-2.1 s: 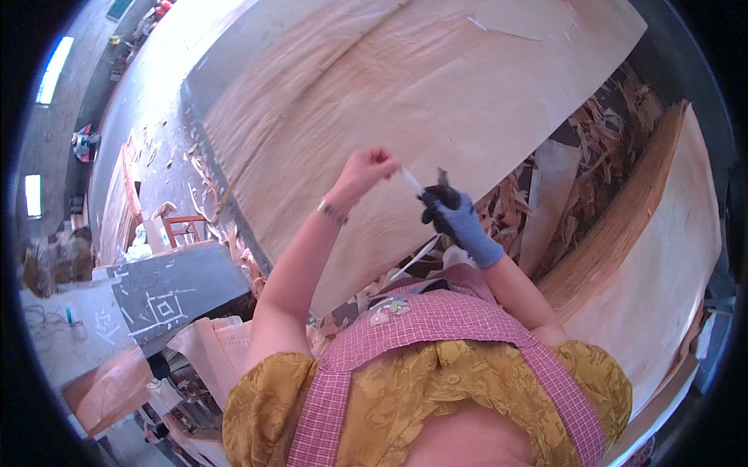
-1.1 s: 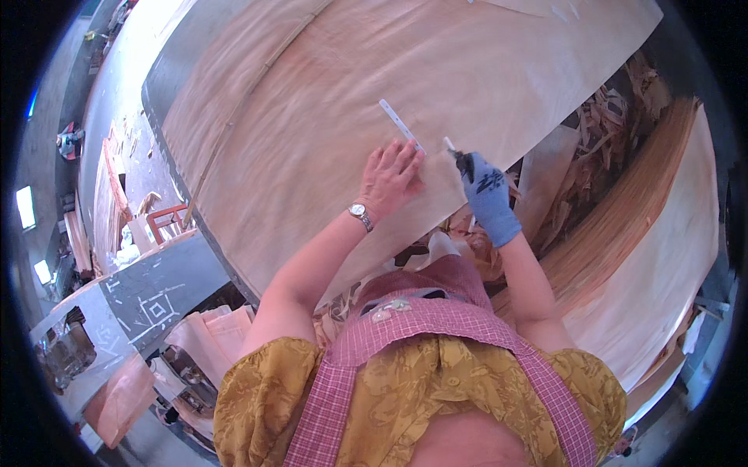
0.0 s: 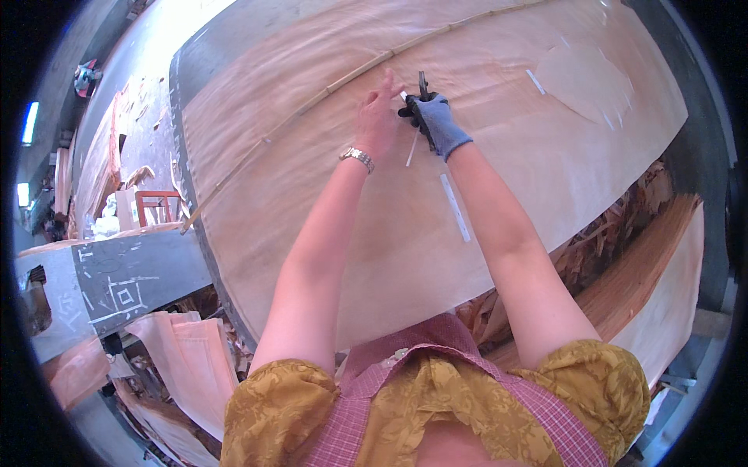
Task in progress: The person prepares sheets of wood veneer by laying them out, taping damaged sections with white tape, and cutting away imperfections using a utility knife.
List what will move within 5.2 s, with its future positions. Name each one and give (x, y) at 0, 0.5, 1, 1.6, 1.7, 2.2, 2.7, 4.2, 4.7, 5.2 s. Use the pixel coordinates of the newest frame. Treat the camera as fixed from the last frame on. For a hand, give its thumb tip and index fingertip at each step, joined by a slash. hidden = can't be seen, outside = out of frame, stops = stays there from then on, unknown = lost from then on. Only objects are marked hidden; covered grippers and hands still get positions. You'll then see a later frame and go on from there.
utility knife: (423, 89) (450, 137) (478, 146) (506, 144) (553, 117) (582, 107) (407, 64) hidden hidden hidden
long bamboo stick: (356, 74) (356, 74) (356, 74) (356, 74) (356, 74) (356, 74) (356, 74) (137, 148) (176, 115) (205, 276)
large veneer sheet with taped patch: (409, 158) (409, 158) (409, 158) (409, 158) (409, 158) (409, 158) (409, 158) (409, 158) (412, 145) (376, 110)
medium white tape strip: (407, 103) (415, 123) (410, 112) (410, 112) (410, 112) (410, 112) (410, 112) (410, 112) hidden hidden
left hand: (388, 113)/(389, 71) (421, 118)/(406, 83) (411, 116)/(402, 84) (441, 205)/(446, 175) (440, 208)/(447, 178) (439, 213)/(449, 178) (438, 210)/(449, 180) (214, 132)/(207, 106) (187, 124)/(194, 124) (195, 109)/(197, 115)
right hand: (404, 94)/(406, 100) (433, 146)/(432, 153) (461, 161)/(457, 162) (498, 153)/(504, 153) (538, 123)/(537, 129) (565, 110)/(578, 115) (415, 74)/(418, 68) (205, 285)/(213, 274) (191, 267)/(202, 260) (200, 300)/(211, 304)

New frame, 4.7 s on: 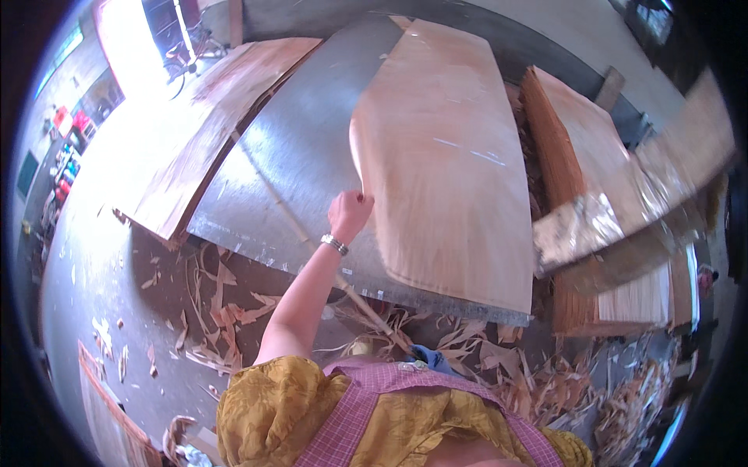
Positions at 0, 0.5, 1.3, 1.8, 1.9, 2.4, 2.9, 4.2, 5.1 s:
utility knife: hidden hidden (502, 281) (630, 297) (642, 296) (670, 285) (680, 283) (653, 302) (644, 314)
long bamboo stick: (302, 236) (427, 315) hidden hidden hidden hidden hidden hidden hidden
large veneer sheet with taped patch: (444, 163) (413, 165) (497, 238) (557, 198) (570, 200) (605, 212) (619, 219) (612, 228) (595, 263)
left hand: (368, 198)/(361, 206) (328, 214)/(323, 225) (362, 248)/(358, 252) (533, 271)/(526, 275) (555, 273)/(549, 278) (621, 263)/(616, 270) (602, 286)/(601, 288) (600, 296)/(596, 295) (588, 315)/(586, 318)
right hand: (409, 362)/(409, 349) (435, 387)/(446, 376) (491, 281)/(487, 285) (627, 296)/(622, 302) (640, 295)/(636, 300) (669, 283)/(664, 285) (678, 283)/(675, 284) (652, 302)/(650, 302) (643, 313)/(642, 312)

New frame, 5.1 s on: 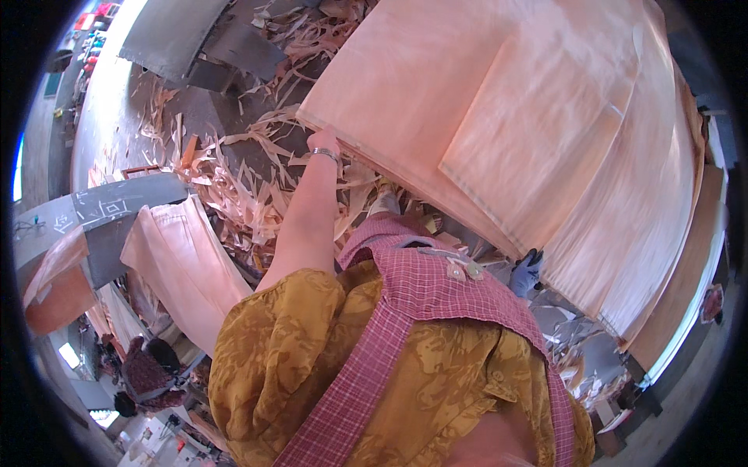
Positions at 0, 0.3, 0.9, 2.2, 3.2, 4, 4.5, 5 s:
utility knife: (538, 257) (534, 257) (532, 261) (516, 271) (515, 257) hidden hidden (610, 275)
long bamboo stick: hidden hidden hidden hidden (558, 206) (610, 236) (625, 249) (668, 185)
large veneer sheet with taped patch: (491, 99) (479, 112) (469, 123) (524, 61) (546, 61) (541, 95) (546, 125) (547, 80)
left hand: (331, 124)/(330, 128) (329, 126)/(327, 131) (364, 140)/(352, 127) (406, 159)/(397, 128) (416, 155)/(409, 131) (405, 162)/(410, 143) (418, 173)/(421, 146) (430, 177)/(428, 157)
right hand: (532, 250)/(540, 250) (531, 251)/(541, 252) (527, 253)/(536, 252) (512, 265)/(510, 269) (509, 249)/(504, 253) (539, 321)/(538, 323) (549, 338)/(547, 341) (607, 269)/(599, 276)

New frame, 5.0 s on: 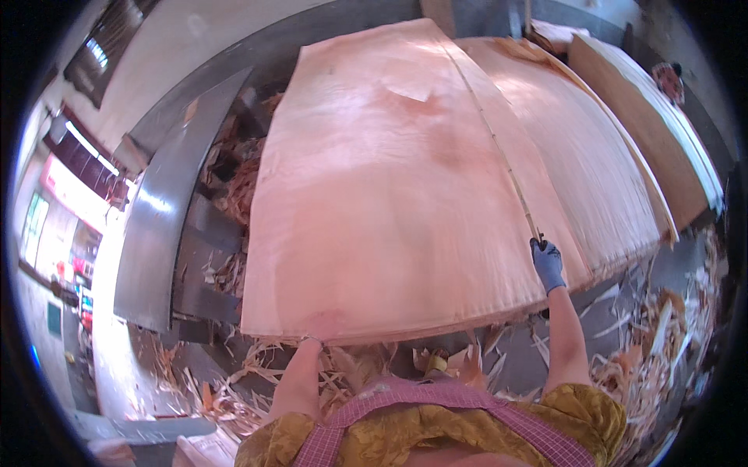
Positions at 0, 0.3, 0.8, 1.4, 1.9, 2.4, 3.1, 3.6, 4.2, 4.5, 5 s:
utility knife: (542, 242) (441, 240) (285, 271) (150, 293) (118, 303) (109, 306) (114, 319) (131, 315) (103, 295) (101, 296) (103, 318)
long bamboo stick: (491, 134) (374, 135) (236, 204) (118, 254) (98, 278) (95, 284) (106, 284) (122, 283) (122, 291) (120, 287) hidden
large veneer sheet with taped patch: (392, 187) (232, 173) stops
large veneer sheet with hole: hidden hidden hidden (113, 276) (113, 276) (113, 276) (113, 276) (116, 281) (102, 276) (101, 276) (95, 277)
left hand: (342, 324)/(336, 313) (347, 326)/(342, 313) (249, 399)/(250, 396) (196, 415)/(202, 417) (174, 418)/(178, 421) (115, 361)/(117, 360) (108, 321)/(111, 323) (114, 329)/(115, 332) (116, 323)/(117, 321) (116, 319)/(117, 321) (103, 314)/(103, 316)
right hand: (531, 242)/(538, 253) (434, 245)/(437, 259) (280, 270)/(286, 282) (147, 292)/(152, 297) (117, 306)/(121, 309) (108, 307)/(110, 310) (112, 319)/(116, 318) (130, 317)/(133, 314) (102, 297)/(104, 292) (100, 299)/(102, 294) (104, 311)/(106, 311)

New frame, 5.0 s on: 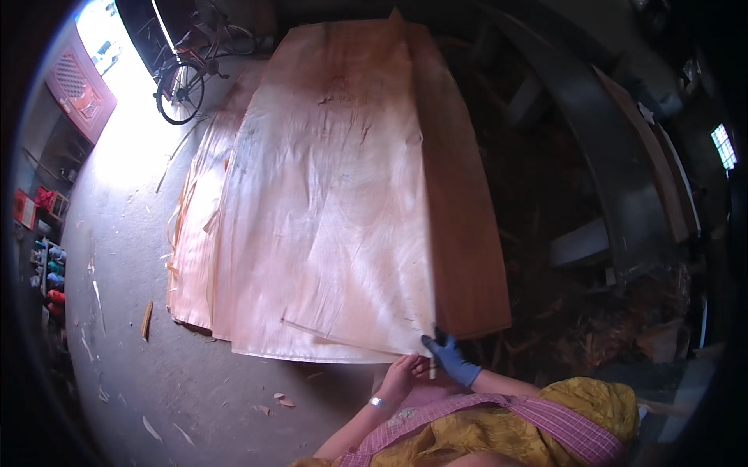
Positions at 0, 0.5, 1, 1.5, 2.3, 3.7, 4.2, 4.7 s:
utility knife: (434, 364) (563, 312) (649, 288) (678, 260) (663, 250) (662, 265) (664, 276) (655, 253)
long bamboo stick: hidden hidden hidden hidden hidden (657, 255) (665, 200) (644, 188)
large veneer sheet with hole: (339, 193) (476, 222) (595, 213) (643, 191) (636, 190) (634, 185) (628, 187) (623, 187)
left hand: (412, 354)/(417, 361) (451, 352)/(454, 356) (622, 295)/(617, 289) (667, 253)/(662, 250) (629, 267)/(628, 269) (618, 258)/(619, 261) (622, 258)/(620, 263) (613, 266)/(613, 270)
right hand: (425, 338)/(433, 332) (554, 319)/(554, 322) (643, 294)/(640, 291) (675, 260)/(673, 256) (663, 252)/(663, 249) (661, 262)/(661, 264) (664, 274)/(664, 274) (655, 253)/(654, 254)

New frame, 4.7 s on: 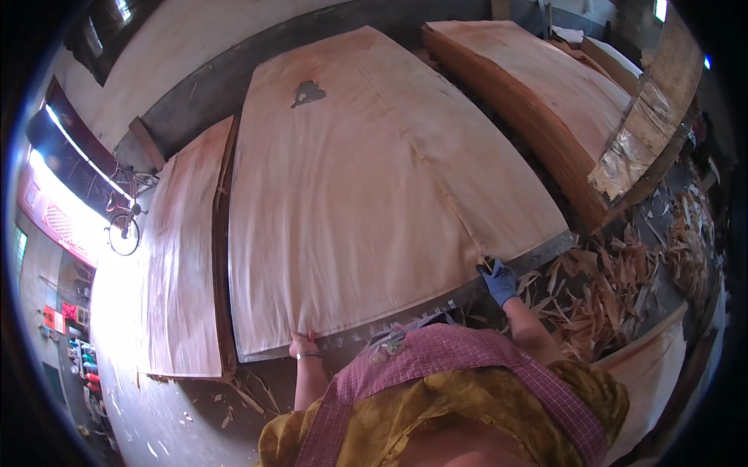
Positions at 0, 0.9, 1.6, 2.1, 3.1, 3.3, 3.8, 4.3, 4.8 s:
utility knife: (487, 264) (430, 282) (576, 363) (593, 377) (577, 265) (583, 267) (589, 259) (588, 176) (568, 118)
long bamboo stick: (421, 158) (369, 165) stops
large veneer sheet with hole: (362, 187) (383, 186) (442, 166) stops
veneer scrap strip: hidden hidden (609, 266) (609, 266) (609, 266) (556, 268) (576, 244) (603, 134) (561, 58)
left hand: (290, 329)/(298, 332) (290, 333)/(291, 336) (475, 268)/(471, 259) (535, 213)/(528, 203) (536, 203)/(520, 195) (537, 200)/(519, 194) (541, 202)/(523, 197) (573, 186)/(576, 193) (519, 66)/(517, 67)
right hand: (479, 267)/(492, 265) (434, 291)/(440, 285) (575, 363)/(572, 368) (593, 375)/(591, 383) (579, 263)/(581, 259) (583, 269)/(583, 268) (593, 259)/(589, 258) (594, 178)/(588, 177) (569, 125)/(563, 123)

